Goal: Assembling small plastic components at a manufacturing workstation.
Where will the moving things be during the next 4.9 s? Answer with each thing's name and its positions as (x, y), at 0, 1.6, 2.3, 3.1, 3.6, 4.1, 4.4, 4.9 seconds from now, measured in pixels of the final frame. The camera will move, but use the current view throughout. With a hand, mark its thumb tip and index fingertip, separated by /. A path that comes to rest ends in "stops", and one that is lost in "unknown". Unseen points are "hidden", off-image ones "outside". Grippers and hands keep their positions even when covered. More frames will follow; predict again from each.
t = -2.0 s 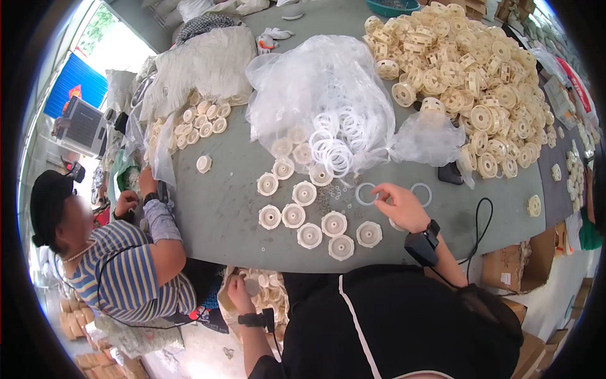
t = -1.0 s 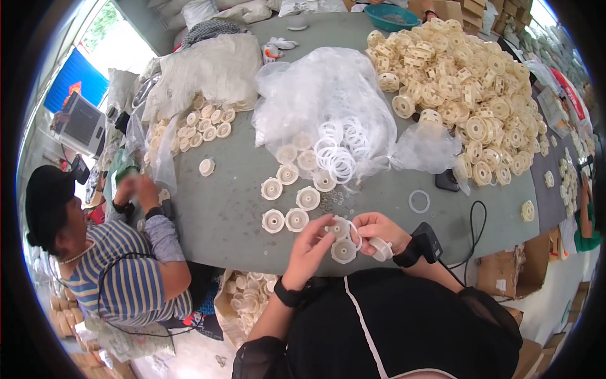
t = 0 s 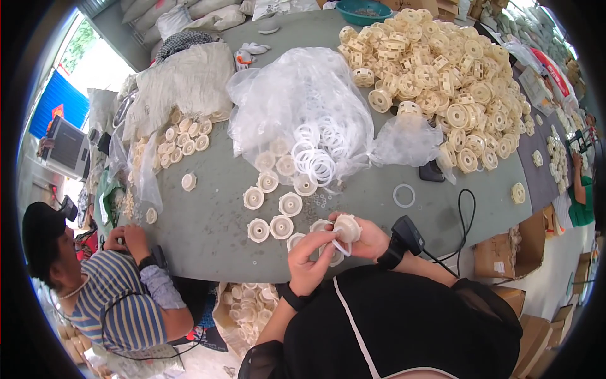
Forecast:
white plastic ring: (341, 247) (328, 229) (336, 232) (335, 234) (321, 224) (273, 271) hidden hidden
cream plastic cap: (347, 228) (328, 228) (338, 234) (335, 235) (321, 224) (273, 271) hidden hidden
left hand: (331, 245)/(332, 234) (315, 230)/(314, 229) (323, 236)/(321, 234) (324, 239)/(321, 228) (318, 238)/(309, 218) (259, 265)/(261, 260) (245, 299)/(245, 297) (250, 245)/(248, 246)
right hand: (347, 214)/(335, 217) (339, 230)/(324, 219) (347, 222)/(334, 222) (345, 220)/(329, 223) (339, 222)/(325, 219) (331, 246)/(319, 245) (343, 218)/(331, 214) (318, 211)/(316, 203)

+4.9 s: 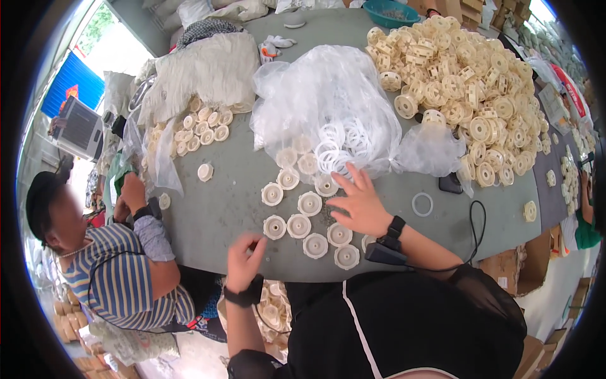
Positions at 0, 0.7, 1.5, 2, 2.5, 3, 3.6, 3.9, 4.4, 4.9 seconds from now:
cream plastic cap: (205, 171) (205, 171) (236, 173) (386, 194) (387, 194) (356, 215) (347, 230) (353, 236) (360, 248) (350, 229)
white plastic ring: hidden hidden hidden (346, 171) (343, 181) (350, 217) (341, 229) (348, 235) (354, 247) (345, 226)
left hand: (264, 241)/(262, 242) (307, 175)/(306, 152) (240, 180)/(234, 167) (351, 183)/(346, 172) (345, 188)/(343, 182) (331, 216)/(334, 215) (327, 224)/(326, 225) (332, 233)/(330, 231) (338, 236)/(343, 233) (329, 229)/(337, 225)
right hand: (336, 213)/(335, 204) (346, 162)/(350, 138) (367, 188)/(359, 182) (388, 192)/(379, 192) (396, 193)/(388, 189) (365, 217)/(356, 213) (354, 234)/(349, 228) (359, 224)/(351, 229) (364, 226)/(356, 234) (359, 230)/(351, 224)

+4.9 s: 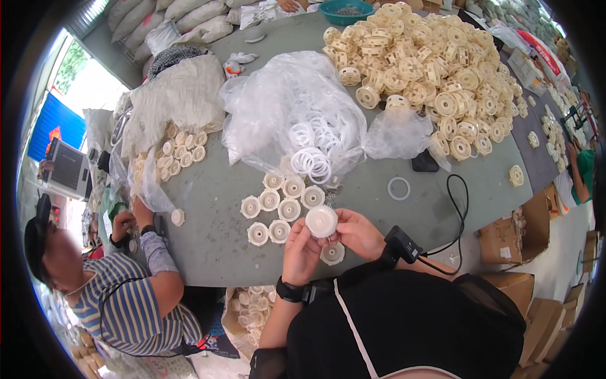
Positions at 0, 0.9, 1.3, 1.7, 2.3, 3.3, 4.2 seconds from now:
cream plastic cap: (322, 222) (280, 246) (251, 306) hidden hidden hidden hidden
white plastic ring: (322, 222) (280, 246) (251, 306) hidden hidden hidden hidden
cream plastic cap: (299, 246) (299, 246) (299, 246) (299, 246) (299, 246) hidden (322, 233)
left hand: (306, 226)/(314, 221) (266, 250)/(269, 241) (241, 299)/(244, 299) (254, 314)/(253, 315) (229, 276)/(233, 278) (336, 208)/(336, 201) (331, 230)/(324, 215)
right hand: (337, 223)/(327, 218) (332, 224)/(325, 215) (346, 185)/(341, 180) (339, 179)/(334, 178) (344, 180)/(344, 175) (356, 203)/(354, 201) (344, 220)/(334, 222)

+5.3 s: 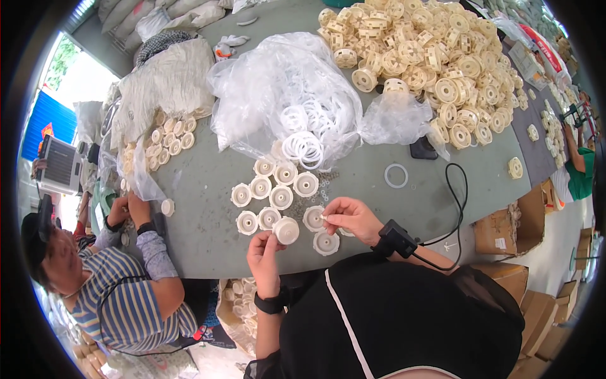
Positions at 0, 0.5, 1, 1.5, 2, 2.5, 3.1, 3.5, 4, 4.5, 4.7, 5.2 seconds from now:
cream plastic cap: (286, 230) (228, 236) stops
cream plastic cap: (247, 223) (247, 223) (243, 224) (309, 226) (307, 221) (311, 221) (317, 229) (320, 221) (312, 216) stops
left hand: (275, 237)/(275, 236) (237, 241)/(233, 240) (251, 234)/(234, 216) (315, 243)/(301, 219) (303, 236)/(293, 219) (302, 236)/(294, 220) (310, 242)/(303, 226) (312, 232)/(306, 219) (304, 226)/(297, 216) stops

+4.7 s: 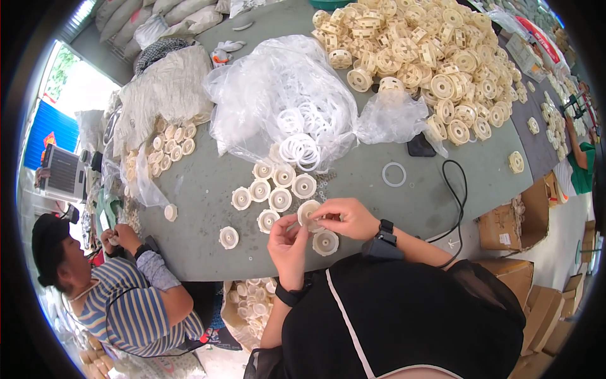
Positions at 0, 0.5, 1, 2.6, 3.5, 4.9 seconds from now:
cream plastic cap: (310, 214) (313, 215) (323, 220) (331, 231) (332, 228) (257, 236)
left hand: (305, 227)/(296, 217) (306, 229)/(297, 218) (316, 233)/(310, 220) (318, 224)/(318, 218) (324, 236)/(324, 215) (274, 244)/(258, 223)
right hand: (322, 224)/(314, 216) (322, 216)/(316, 199) (324, 222)/(319, 211) (341, 229)/(331, 221) (342, 226)/(333, 220) (336, 205)/(336, 200)

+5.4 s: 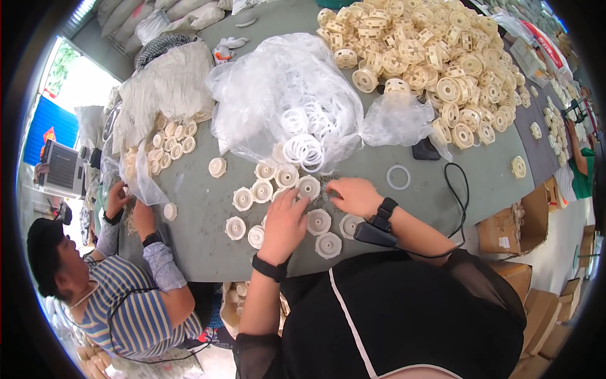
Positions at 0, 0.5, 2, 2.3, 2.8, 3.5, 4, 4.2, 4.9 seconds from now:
cream plastic cap: (309, 188) (305, 192) (283, 230) (305, 241) stops
cream plastic cap: (318, 222) (318, 222) (321, 197) stops
cream plastic cap: (329, 245) (329, 245) (333, 222) stops
cream plastic cap: (351, 226) (351, 226) hidden (360, 221) (358, 208) stops
left hand: (305, 217)/(307, 201) (301, 208)/(304, 197) (284, 245)/(281, 239) (306, 256)/(307, 249) (299, 246)/(298, 239) (283, 241)/(280, 226) (257, 225)/(255, 214) (263, 228)/(261, 217) (262, 238)/(259, 230)
right hand: (332, 199)/(330, 190) (336, 193)/(335, 186) (331, 236)/(314, 213) (352, 241)/(330, 205) (354, 227)/(344, 188) (348, 194)/(339, 167) (397, 144)/(391, 132) (431, 120)/(428, 113) (394, 131)/(394, 126)

